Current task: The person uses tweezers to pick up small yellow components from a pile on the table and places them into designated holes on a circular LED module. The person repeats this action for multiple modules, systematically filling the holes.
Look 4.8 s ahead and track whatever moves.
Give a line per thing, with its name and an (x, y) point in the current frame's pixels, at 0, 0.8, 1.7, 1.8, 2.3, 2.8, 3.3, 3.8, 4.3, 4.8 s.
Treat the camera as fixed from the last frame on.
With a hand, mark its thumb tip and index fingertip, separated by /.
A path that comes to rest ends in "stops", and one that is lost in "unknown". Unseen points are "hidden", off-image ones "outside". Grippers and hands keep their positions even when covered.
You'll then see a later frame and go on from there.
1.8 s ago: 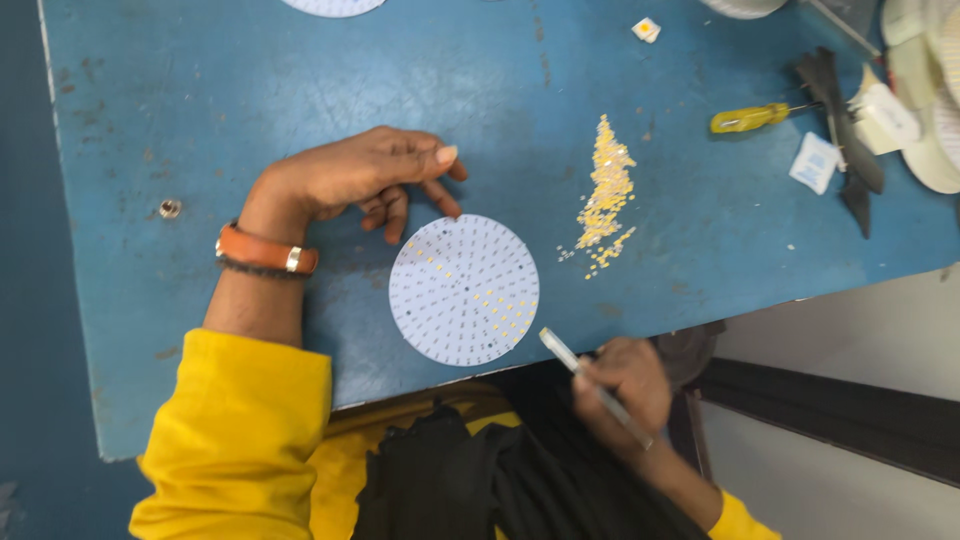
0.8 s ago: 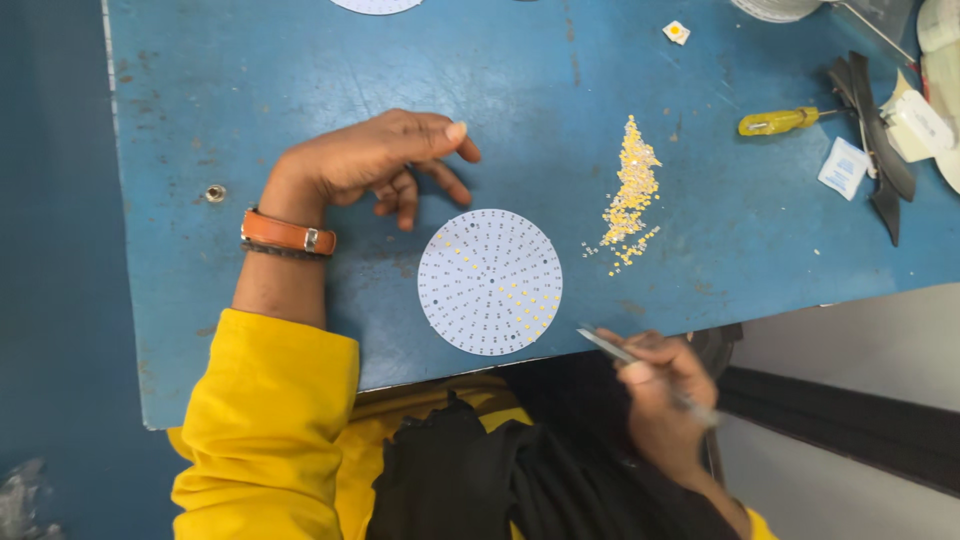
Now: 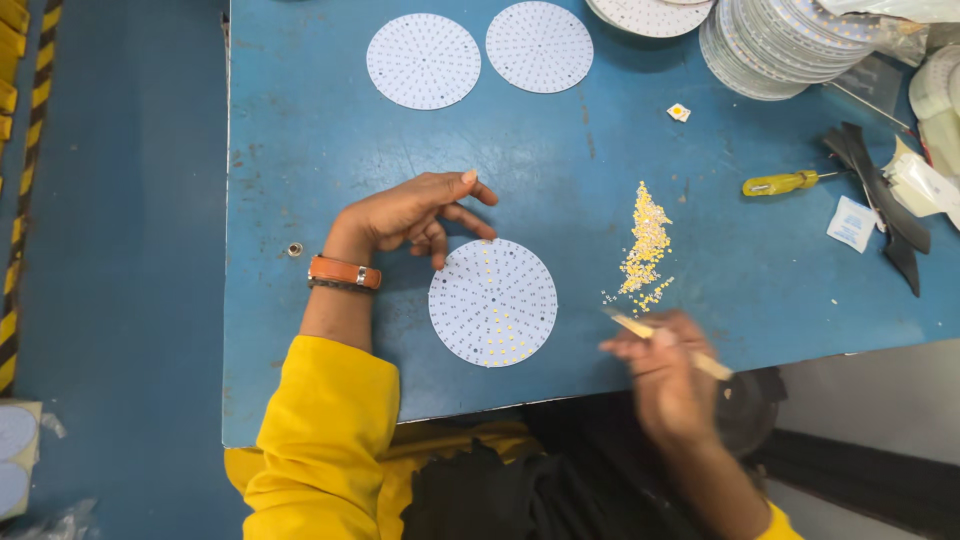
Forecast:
metal tweezers: (669, 343) (670, 409) (741, 342) (758, 353) (678, 385) (750, 215) (736, 252) (687, 330) (659, 337) (669, 344)
round white LED board: (494, 301) (511, 341) (511, 341) (511, 341) (511, 341) (511, 341) (523, 282) (517, 283) stops
left hand: (470, 169)/(486, 200) (301, 215)/(394, 196) (361, 223)/(403, 216) (355, 209)/(397, 207) (448, 251)/(472, 261) (481, 210)/(496, 228) (488, 185)/(505, 207) (498, 194)/(508, 209) (503, 205)/(515, 219) (502, 207)/(514, 220)
right hand: (663, 330)/(648, 332) (645, 388)/(647, 369) (724, 321)/(721, 309) (745, 330)/(734, 309) (681, 390)/(639, 399) (737, 187)/(706, 185) (752, 246)/(712, 224) (671, 331)/(655, 308) (638, 340)/(638, 325) (645, 345)/(645, 326)

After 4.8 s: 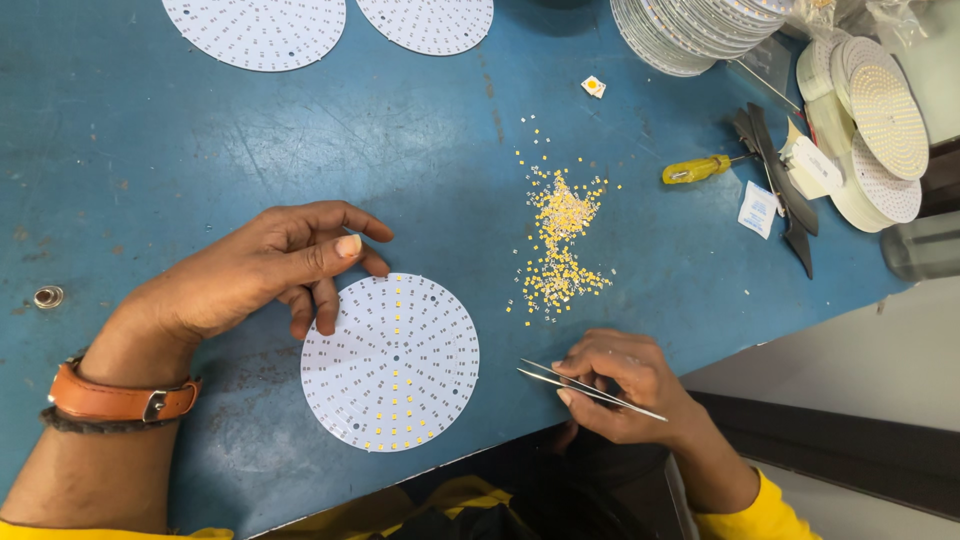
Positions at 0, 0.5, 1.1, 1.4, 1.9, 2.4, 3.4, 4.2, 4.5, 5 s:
metal tweezers: (593, 391) (599, 352) (600, 345) (499, 423) (470, 444) (556, 362) (460, 427) (436, 450) (564, 353) (566, 342)
round white LED board: (390, 361) (391, 364) (392, 355) (379, 388) (374, 391) (381, 392) (366, 409) (366, 412) (377, 419) (384, 419)
left hand: (355, 239)/(381, 240) (358, 243)/(384, 244) (359, 245)/(387, 230) (374, 266)/(395, 268) (370, 270)/(396, 271) (375, 276)/(396, 271) (374, 289)/(398, 286) (370, 293)/(393, 291) (356, 291)/(388, 286) (351, 290)/(390, 286)
right hand: (564, 394)/(563, 370) (572, 355)/(575, 335) (572, 346)/(575, 334) (469, 416)/(479, 401) (438, 431)/(449, 416) (527, 347)/(534, 333) (430, 423)/(440, 406) (407, 442)/(416, 428) (532, 333)/(542, 328) (537, 328)/(549, 317)

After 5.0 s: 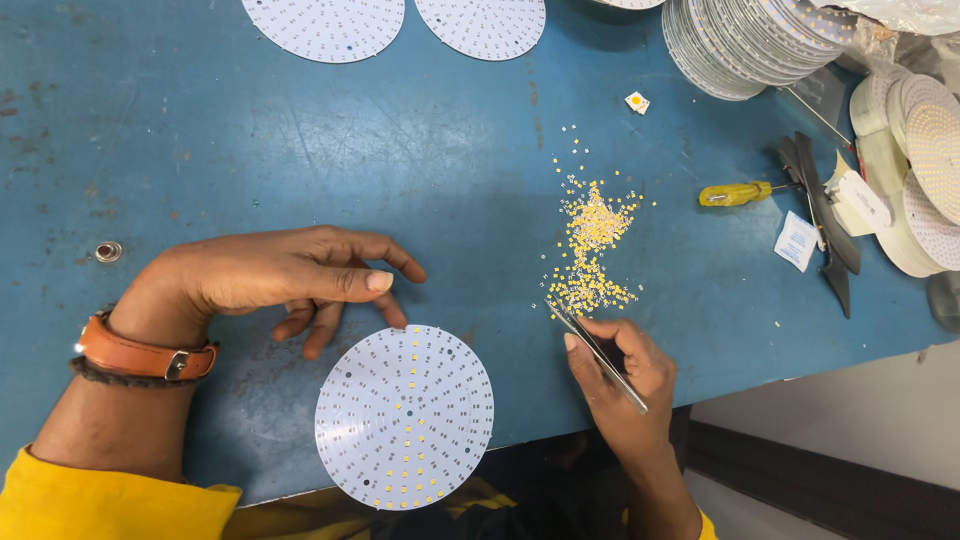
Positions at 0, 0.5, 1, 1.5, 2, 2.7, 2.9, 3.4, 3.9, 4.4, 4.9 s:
metal tweezers: (598, 355) (582, 368) (622, 353) (608, 389) (523, 419) (573, 376) (624, 349) (616, 355) (616, 351) (557, 419) (545, 417)
left hand: (388, 285)/(423, 277) (378, 283)/(413, 272) (369, 286)/(410, 273) (388, 284)/(417, 267) (381, 280)/(402, 280) (379, 291)/(407, 275) (387, 285)/(416, 275) (386, 290)/(420, 271) (387, 289)/(418, 270) (381, 281)/(411, 266) (386, 280)/(412, 267)
right hand: (569, 337)/(582, 326) (555, 353)/(559, 340) (639, 344)/(625, 358) (598, 375)/(587, 378) (491, 433)/(486, 411) (545, 374)/(543, 354) (591, 331)/(595, 319) (583, 335)/(593, 323) (584, 334)/(593, 322) (527, 428)/(524, 404) (518, 424)/(517, 403)

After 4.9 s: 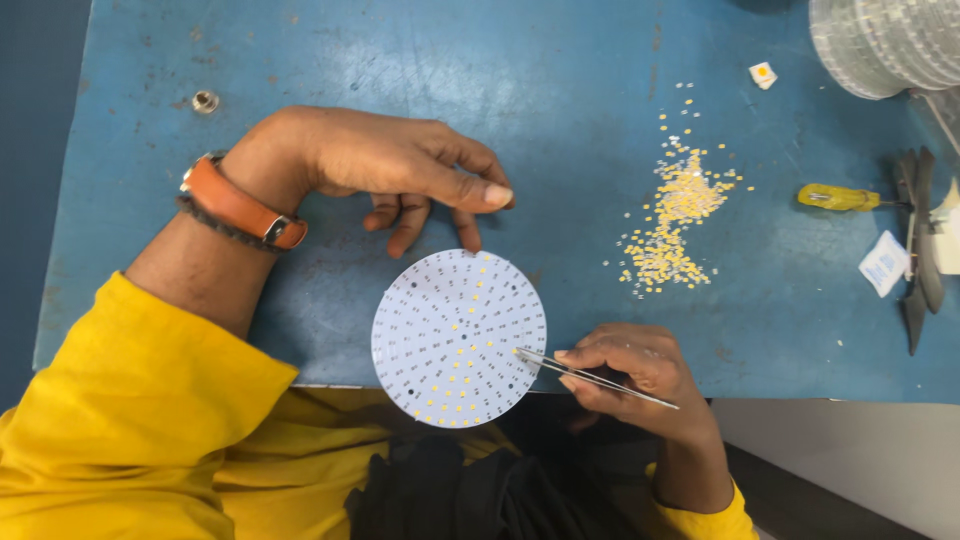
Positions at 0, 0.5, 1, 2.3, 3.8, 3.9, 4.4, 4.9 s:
metal tweezers: (597, 380) (682, 337) (676, 333) (692, 326) (580, 371) (578, 372) (729, 332) (653, 372)
right hand: (567, 381)/(571, 360) (654, 315)/(665, 306) (646, 316)/(661, 300) (658, 312)/(667, 297) (544, 374)/(546, 352) (545, 375)/(547, 353) (714, 303)/(730, 299) (623, 353)/(638, 341)

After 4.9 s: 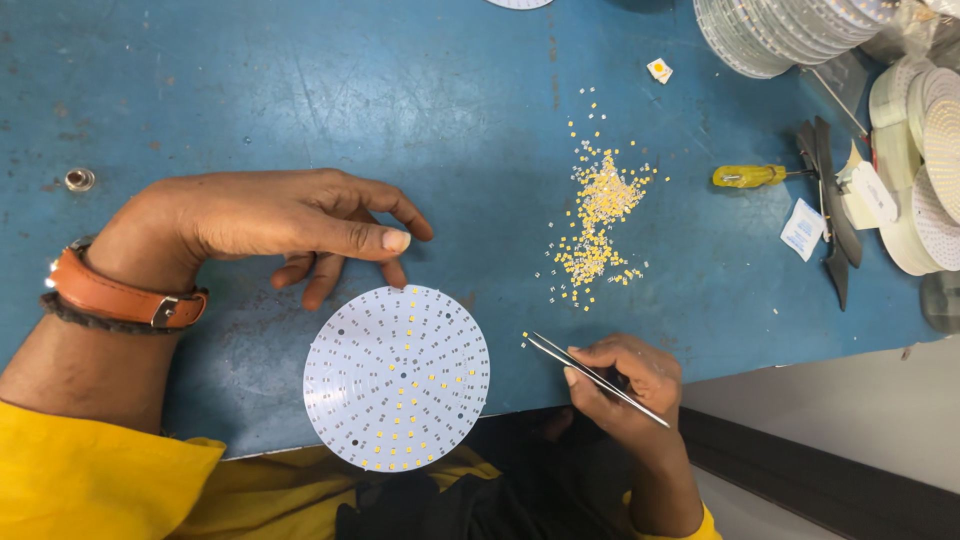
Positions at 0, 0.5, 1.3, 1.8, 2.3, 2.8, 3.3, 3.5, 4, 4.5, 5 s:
metal tweezers: (597, 380) (581, 402) (575, 392) (628, 348) (624, 350) (560, 403) (531, 407) (559, 393) (638, 344) (582, 387) (543, 386)
left hand: (409, 247)/(429, 233) (403, 242)/(427, 232) (392, 245)/(413, 239) (403, 252)/(425, 236) (406, 251)/(423, 231) (397, 245)/(420, 234) (393, 237)/(410, 227) (393, 237)/(413, 231) (410, 234)/(423, 225) (394, 234)/(425, 222) (394, 229)/(414, 228)
right hand: (566, 365)/(578, 351) (549, 393)/(561, 381) (549, 402)/(544, 377) (599, 339)/(606, 319) (593, 345)/(601, 323) (530, 402)/(532, 384) (498, 411)/(497, 384) (530, 398)/(530, 372) (611, 334)/(621, 316) (555, 393)/(553, 370) (514, 393)/(513, 374)

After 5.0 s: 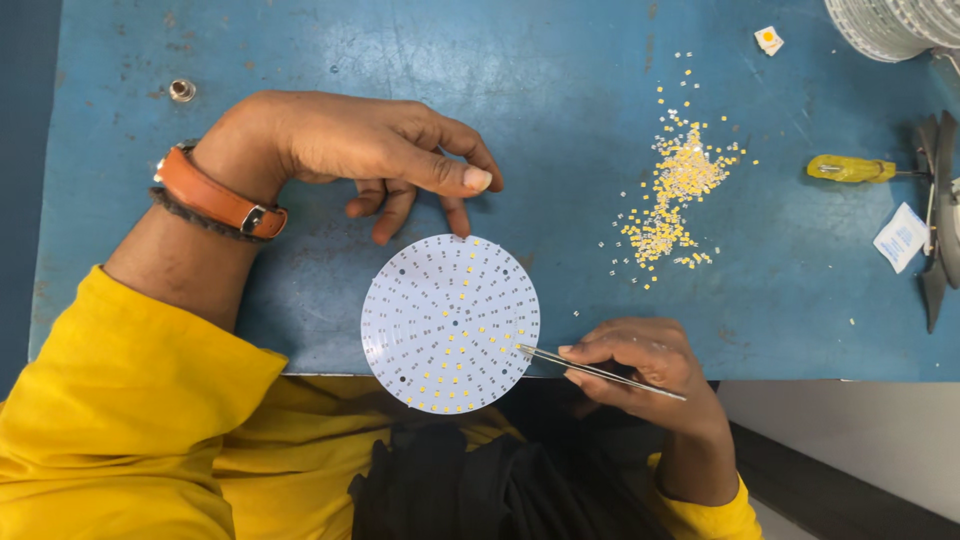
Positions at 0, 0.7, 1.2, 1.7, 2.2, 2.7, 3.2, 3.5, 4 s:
metal tweezers: (602, 374) (723, 331) (721, 338) (716, 340) (636, 376) (613, 387) (723, 343) (724, 348) (601, 384)
left hand: (482, 186)/(495, 189) (503, 183)/(503, 181) (502, 185)/(502, 180) (501, 185)/(501, 180) (474, 175)/(495, 175) (482, 176)/(493, 181) (502, 184)/(502, 179) (504, 185)/(503, 178) (474, 173)/(496, 175)
right hand: (569, 375)/(572, 355) (693, 319)/(710, 300) (688, 328)/(699, 306) (684, 335)/(698, 312) (603, 374)/(612, 357) (576, 383)/(585, 367) (691, 329)/(703, 312) (690, 336)/(703, 319) (567, 380)/(579, 360)

